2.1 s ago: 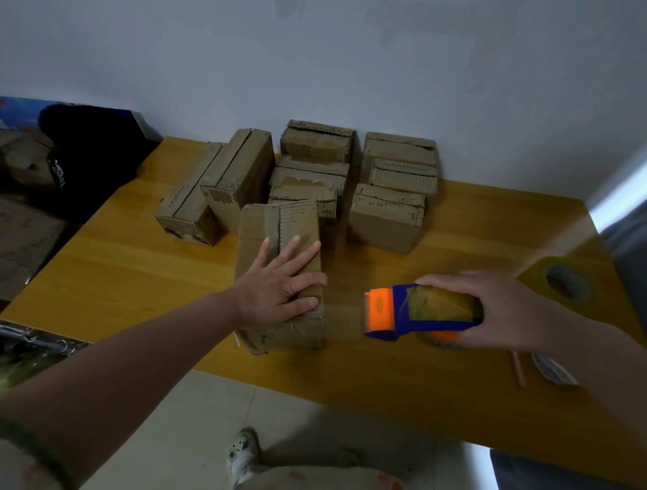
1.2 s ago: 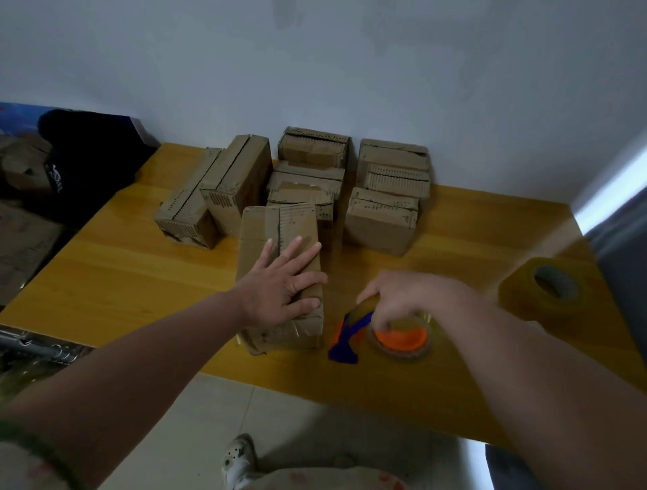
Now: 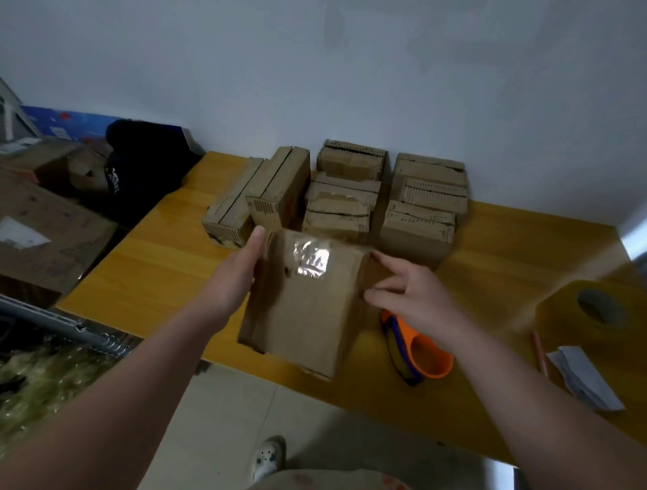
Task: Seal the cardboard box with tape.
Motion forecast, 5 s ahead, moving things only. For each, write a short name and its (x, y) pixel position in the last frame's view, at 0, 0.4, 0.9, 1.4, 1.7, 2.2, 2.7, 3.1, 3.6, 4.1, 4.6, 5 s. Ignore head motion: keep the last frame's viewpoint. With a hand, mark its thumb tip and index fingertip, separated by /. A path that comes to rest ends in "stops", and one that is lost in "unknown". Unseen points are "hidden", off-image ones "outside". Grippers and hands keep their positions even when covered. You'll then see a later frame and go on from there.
large cardboard box: (306, 301) (305, 291) (325, 285) (322, 283) (321, 283) (322, 285) (305, 265) (302, 287) (325, 287) (327, 287) stops
orange and blue tape dispenser: (417, 349) (417, 349) (417, 349) (417, 349) (417, 349) (417, 349) (417, 349) (417, 349) (417, 349) (417, 349) (417, 349) (404, 334)
left hand: (260, 225)/(288, 243) (314, 250)/(306, 220) (338, 266)/(348, 260) (339, 270)/(348, 262) (338, 266)/(350, 258) (339, 249)/(350, 207) (303, 214)/(301, 188) (286, 254)/(293, 252) (284, 270)/(304, 278) (293, 269)/(313, 284) (296, 267)/(315, 280) (356, 274)/(329, 229)
right hand: (362, 291)/(373, 244) (362, 297)/(363, 267) (382, 282)/(392, 266) (361, 262)/(362, 264) (386, 249)/(393, 285) (383, 227)/(368, 246) (340, 197)/(330, 213) (314, 252)/(313, 229) (317, 377)/(298, 301) (329, 385)/(301, 306) (320, 379)/(279, 327) (379, 314)/(385, 296)

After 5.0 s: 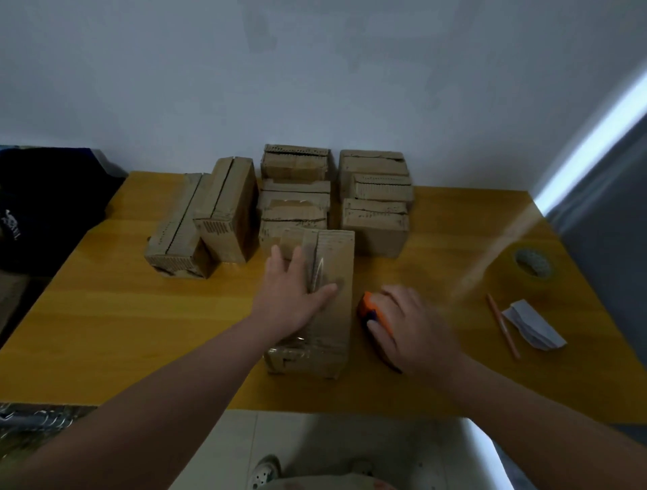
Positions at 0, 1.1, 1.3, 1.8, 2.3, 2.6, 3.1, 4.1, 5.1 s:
large cardboard box: (311, 303) (329, 321) (337, 305) (328, 295) (321, 294) (321, 294) (325, 291) (320, 296) (320, 296)
orange and blue tape dispenser: (388, 329) (400, 276) (410, 281) (409, 278) (392, 276) (392, 274) (391, 274) (351, 306) (373, 335)
left hand: (335, 283)/(297, 242) (310, 337)/(388, 314) (312, 311)/(379, 288) (313, 288)/(326, 256) (338, 296)/(337, 257) (341, 298)/(337, 251) (335, 351)/(343, 284) (282, 298)/(285, 304) (269, 330)/(271, 348)
right hand: (367, 319)/(368, 299) (409, 258)/(413, 260) (415, 265)/(418, 274) (420, 263)/(416, 273) (406, 258)/(404, 267) (406, 256)/(404, 267) (405, 255)/(401, 266) (359, 284)/(364, 297) (366, 314)/(383, 323)

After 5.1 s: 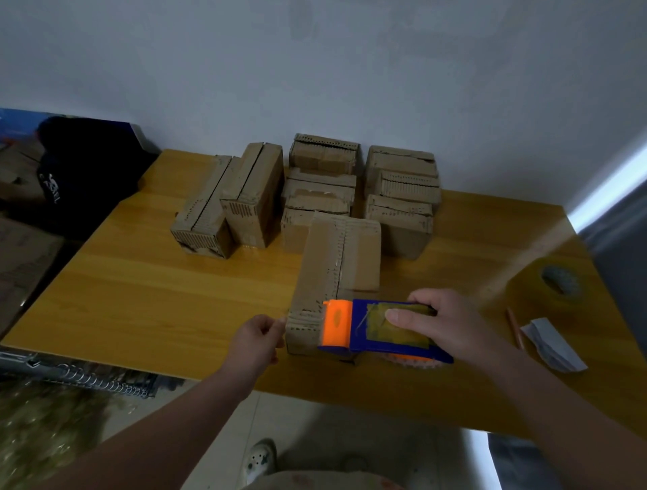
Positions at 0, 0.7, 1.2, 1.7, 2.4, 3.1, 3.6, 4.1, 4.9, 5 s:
orange and blue tape dispenser: (386, 330) (395, 328) (402, 327) (399, 318) (464, 325) (447, 323) (446, 334) (448, 345) (442, 351) (442, 328)
left hand: (282, 314)/(283, 332) (291, 304)/(312, 269) (357, 287)/(375, 277) (364, 300)/(385, 288) (366, 298)/(385, 286) (368, 315)/(388, 284) (366, 316)/(391, 285) (370, 316)/(393, 284) (366, 315)/(373, 269) (365, 313)/(369, 261)
right hand: (382, 309)/(397, 320) (399, 306)/(402, 318) (397, 308)/(404, 318) (393, 307)/(399, 314) (464, 314)/(458, 322) (406, 301)/(445, 308) (409, 301)/(440, 312) (414, 303)/(436, 312) (411, 308)/(447, 328) (425, 289)/(454, 318)

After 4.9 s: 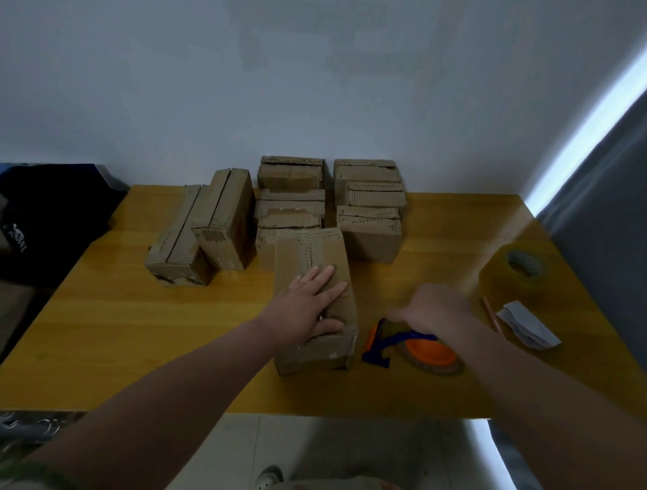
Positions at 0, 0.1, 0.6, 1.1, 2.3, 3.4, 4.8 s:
large cardboard box: (314, 300) (313, 300) (312, 298) (311, 290) (250, 319) (268, 326) (268, 322)
orange and blue tape dispenser: (413, 345) (410, 323) (390, 330) (355, 301) stops
left hand: (344, 321)/(345, 276) (343, 320)/(341, 269) (305, 322)/(259, 286) (270, 239)/(284, 233) (246, 225)/(251, 242) (288, 288)/(287, 273) (278, 286)/(273, 280)
right hand: (387, 309)/(421, 323) (397, 288)/(426, 312) (393, 330)/(399, 311) (347, 282)/(348, 260) (294, 308)/(310, 328) (335, 348)/(326, 305) (314, 277)/(309, 253)

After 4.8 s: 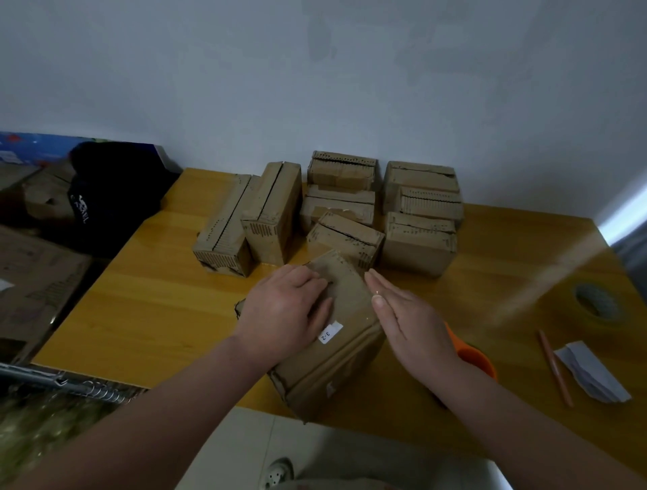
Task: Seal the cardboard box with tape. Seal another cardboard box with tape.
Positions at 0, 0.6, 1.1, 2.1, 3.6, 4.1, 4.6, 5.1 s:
large cardboard box: (315, 333) (317, 331) (311, 333) (344, 324) (523, 270) (581, 190) (582, 213) (596, 212)
small cardboard box with printed flaps: (420, 243) (420, 243) (420, 243) (420, 243) (420, 243) (420, 243) (427, 238) (434, 245)
left hand: (329, 297)/(323, 289) (314, 281)/(308, 273) (309, 272)/(303, 257) (314, 321)/(310, 281) (386, 237)/(390, 239) (422, 238)/(416, 213) (418, 251)/(415, 209) (425, 263)/(416, 223)
right hand: (371, 294)/(364, 265) (339, 302)/(346, 236) (320, 333)/(312, 260) (333, 350)/(335, 299) (503, 230)/(540, 200) (552, 177)/(599, 143) (548, 197)/(582, 176) (531, 198)/(549, 183)

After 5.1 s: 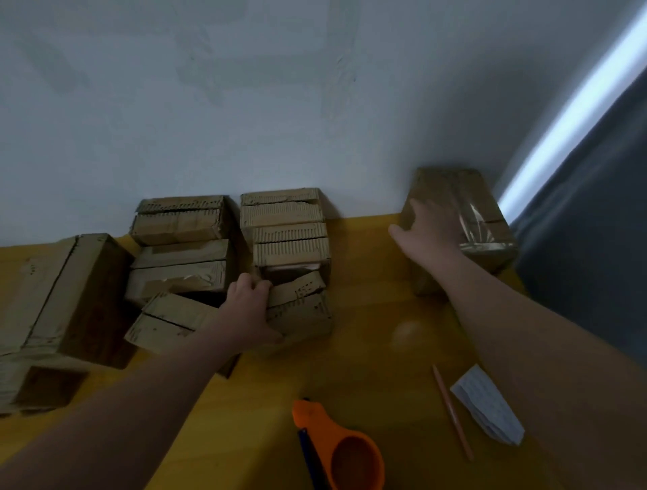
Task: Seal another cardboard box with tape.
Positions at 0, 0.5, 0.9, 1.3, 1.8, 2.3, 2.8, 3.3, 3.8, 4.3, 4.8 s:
large cardboard box: (458, 230) (445, 243) stops
orange and blue tape dispenser: (338, 452) (338, 452) (327, 435) (293, 403) (198, 440) (207, 441) (203, 457) (197, 466) (242, 456) (271, 441) (262, 447)
small cardboard box with printed flaps: (290, 311) (255, 373) (213, 441) (209, 466) (207, 485) (215, 480) stops
small cardboard box with centre seam: (184, 331) (151, 351) (131, 373) stops
left hand: (286, 334)/(272, 278) (241, 406)/(230, 337) (191, 474)/(202, 384) (176, 464)/(197, 422) (163, 453)/(186, 438) (127, 423)/(155, 448) (132, 446)/(128, 461) (131, 446)/(125, 459) (102, 451)/(94, 473) (105, 469)/(107, 481) (117, 487)/outside
right hand: (390, 226)/(409, 200) (296, 465)/(331, 451) (320, 452)/(330, 428) (283, 413)/(305, 401) outside/(191, 425) outside/(195, 436) outside/(180, 430) outside/(173, 435) outside/(213, 429) (271, 482)/(233, 423) outside/(228, 427)

